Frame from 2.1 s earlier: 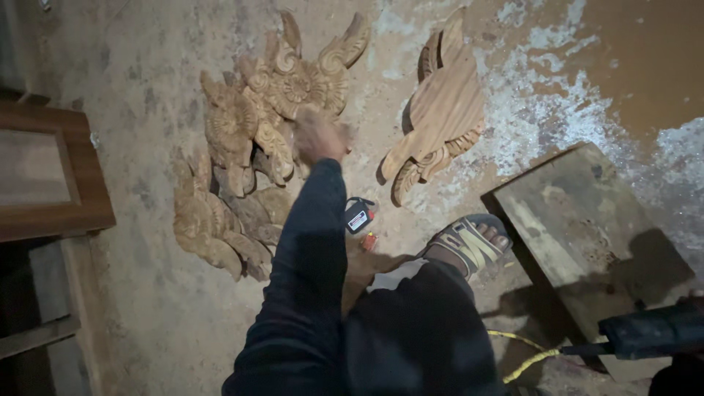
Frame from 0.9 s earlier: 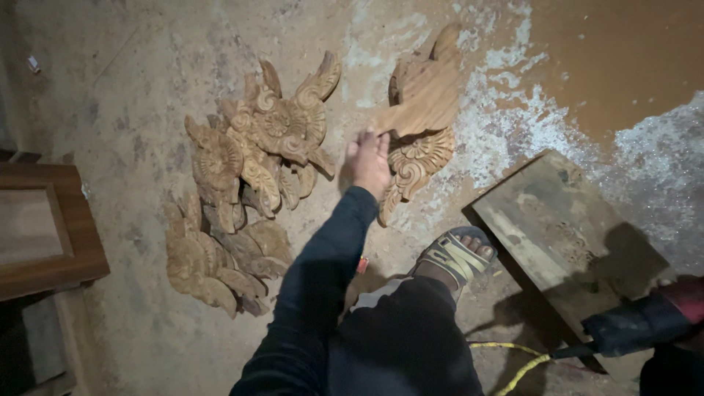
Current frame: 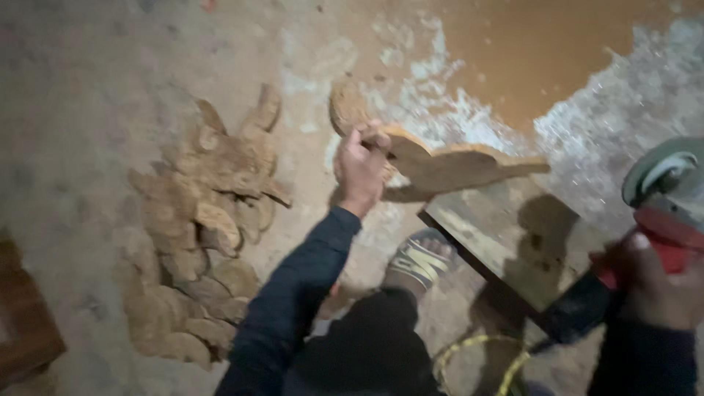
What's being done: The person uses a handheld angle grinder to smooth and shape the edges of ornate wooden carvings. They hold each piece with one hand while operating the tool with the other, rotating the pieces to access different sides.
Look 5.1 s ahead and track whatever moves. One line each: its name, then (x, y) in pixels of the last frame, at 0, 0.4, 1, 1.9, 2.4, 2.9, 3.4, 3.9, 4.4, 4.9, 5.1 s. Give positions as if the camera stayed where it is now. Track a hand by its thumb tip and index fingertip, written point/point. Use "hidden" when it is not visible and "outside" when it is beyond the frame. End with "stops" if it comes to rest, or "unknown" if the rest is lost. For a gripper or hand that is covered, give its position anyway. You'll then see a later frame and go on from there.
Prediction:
red and black angle grinder: (655, 244) (580, 259) (584, 247) (523, 243) (517, 243) (531, 245) (558, 248) (512, 249) (510, 250) (528, 248) (548, 249)
winged wooden carving: (445, 167) (445, 177) (464, 169) (480, 186) (477, 187) (484, 184) (486, 183) (473, 186) stops
left hand: (386, 139)/(379, 127) (405, 163)/(400, 144) (421, 153)/(420, 154) (463, 198)/(459, 189) (468, 203)/(464, 194) (455, 196)/(454, 190) (448, 195)/(447, 189) (452, 201)/(448, 194) (448, 204)/(446, 196) (439, 197)/(438, 193) (429, 191)/(427, 188)
right hand: (646, 249)/(658, 233) (549, 208)/(571, 195) (553, 257)/(583, 241) (500, 267)/(552, 230) (495, 269)/(548, 236) (510, 268)/(548, 244) (533, 262)/(548, 249) (492, 273)/(539, 239) (488, 275)/(535, 245) (504, 271)/(537, 247) (523, 266)/(546, 252)

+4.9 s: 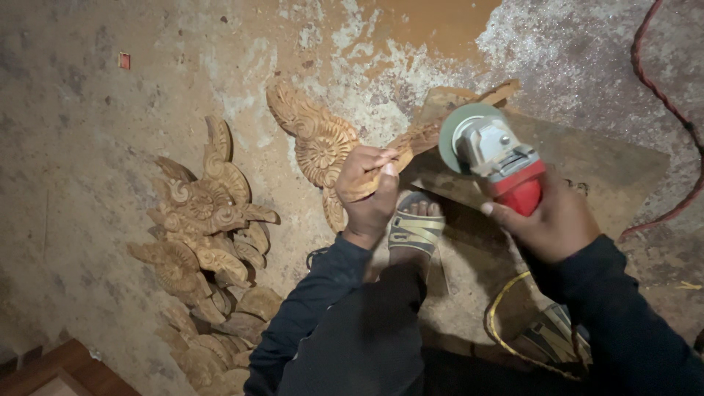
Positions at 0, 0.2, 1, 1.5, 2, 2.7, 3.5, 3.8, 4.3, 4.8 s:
red and black angle grinder: (508, 176) (531, 167) (476, 190) (530, 166) (463, 190) (524, 168) (486, 180) (513, 169) (546, 162) (546, 162)
winged wooden carving: (427, 135) (427, 135) (412, 143) (422, 135) (403, 148) (418, 139) (411, 142) (418, 137) (398, 135) (402, 135)
left hand: (388, 167)/(386, 164) (377, 164)/(375, 161) (373, 165)/(371, 161) (354, 165)/(359, 165) (346, 168)/(349, 168) (343, 169)/(345, 170) (343, 170)/(345, 168) (341, 170)/(344, 168) (300, 130)/(308, 124) (303, 132)/(320, 131)
right hand: (490, 211)/(518, 169) (509, 197)/(532, 169) (465, 226)/(504, 174) (508, 192)/(524, 175) (455, 226)/(487, 177) (498, 193)/(517, 170) (468, 212)/(492, 168) (499, 192)/(512, 173) (525, 179)/(540, 159) (524, 178)/(538, 158)

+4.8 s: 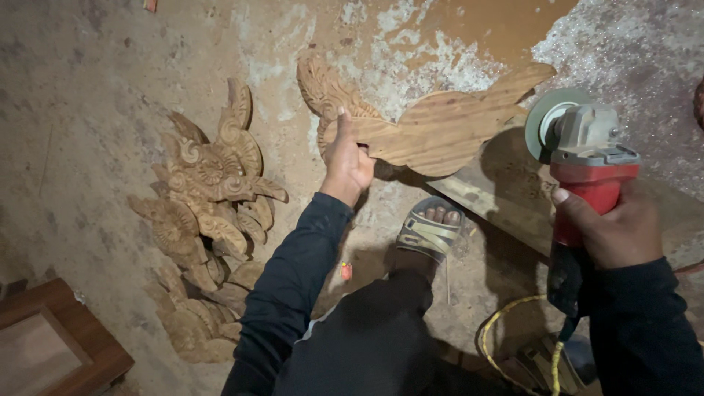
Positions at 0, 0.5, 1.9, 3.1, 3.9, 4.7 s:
red and black angle grinder: (588, 185) (584, 192) (526, 198) (543, 189) (516, 190) (522, 184)
winged wooden carving: (440, 132) (446, 122) (461, 136) (434, 143) (435, 148) (424, 153)
left hand: (343, 110)/(358, 113) (398, 122)/(392, 123) (446, 165)/(432, 159) (365, 155)/(362, 157) (357, 161)/(353, 161) (345, 162)/(338, 164)
right hand: (562, 197)/(580, 180) (547, 213)/(580, 182) (501, 232)/(548, 188) (516, 218)/(546, 193) (497, 218)/(521, 186) (504, 215)/(549, 180)

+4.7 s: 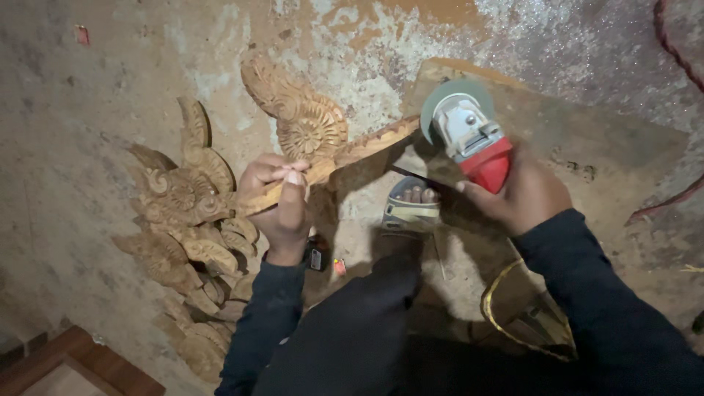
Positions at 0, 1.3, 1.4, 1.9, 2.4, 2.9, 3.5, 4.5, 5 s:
red and black angle grinder: (480, 152) (507, 141) (512, 140) (527, 134) (522, 135) (490, 148) (479, 154) (544, 134) (541, 136)
winged wooden carving: (368, 145) (368, 146) (368, 146) (354, 148) (355, 152) (359, 147) (361, 154) (356, 145) (352, 143)
left hand: (289, 172)/(283, 176) (288, 177)/(282, 181) (285, 175)/(279, 180) (256, 143)/(261, 145) (270, 136)/(265, 134) (296, 154)/(273, 161) (308, 164)/(281, 171) (279, 160)/(263, 166) (263, 161)/(254, 159)
right hand: (467, 188)/(506, 142) (488, 176)/(516, 150) (494, 170)/(514, 154) (503, 163)/(527, 136) (499, 165)/(523, 138) (475, 186)/(513, 141) (471, 195)/(510, 145) (514, 156)/(539, 130) (514, 162)/(539, 136)

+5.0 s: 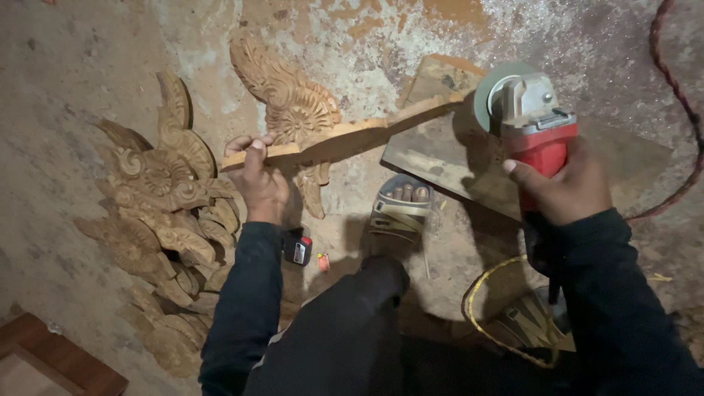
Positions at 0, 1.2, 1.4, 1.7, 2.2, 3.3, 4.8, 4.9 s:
red and black angle grinder: (539, 141) (562, 138) (551, 141) (525, 152) (492, 155) (505, 155) (517, 151) (511, 151)
left hand: (257, 146)/(248, 144) (287, 139)/(280, 136) (283, 137)/(276, 136) (285, 136)/(279, 135) (284, 137)/(273, 142) (285, 135)/(273, 143) (285, 136)/(281, 128) (285, 135)/(284, 129)
right hand: (512, 165)/(536, 142) (525, 160)/(553, 132) (519, 168)/(549, 139) (497, 186)/(539, 149) (474, 194)/(522, 150) (485, 192)/(526, 148) (502, 181)/(518, 155) (496, 184)/(508, 158)

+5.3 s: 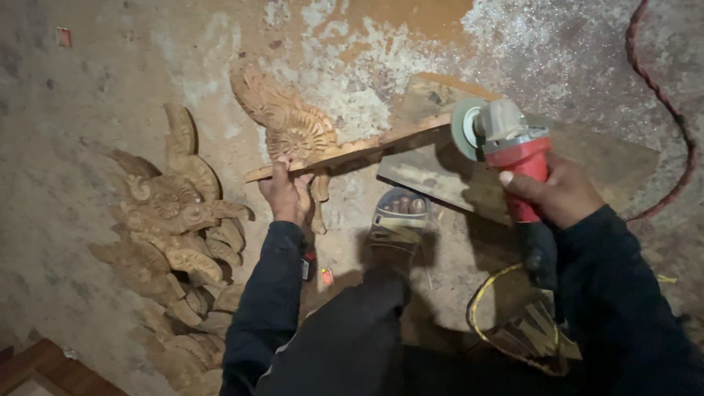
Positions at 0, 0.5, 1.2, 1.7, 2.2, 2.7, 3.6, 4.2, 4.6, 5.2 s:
red and black angle grinder: (517, 162) (547, 151) (557, 149) (552, 144) (509, 163) (474, 175) (472, 179) (542, 150) (571, 148) (571, 152)
winged wooden carving: (352, 154) (344, 144) (350, 150) (336, 133) (321, 130) (322, 132) (328, 128) (357, 146) (367, 157) (372, 153)
left hand: (281, 157)/(281, 154) (291, 158)/(297, 157) (378, 127)/(359, 95) (373, 134)/(355, 107) (341, 127)/(347, 119) (345, 133)/(349, 123) (353, 135)/(349, 117) (387, 148)/(392, 131) (405, 181)/(415, 157) (322, 202)/(309, 173)
right hand: (508, 179)/(511, 161) (530, 164)/(535, 150) (536, 160)/(547, 144) (531, 167)/(547, 149) (487, 195)/(508, 162) (454, 208)/(474, 168) (457, 212)/(470, 169) (525, 170)/(535, 146) (561, 158)/(555, 155) (568, 146)/(565, 130)

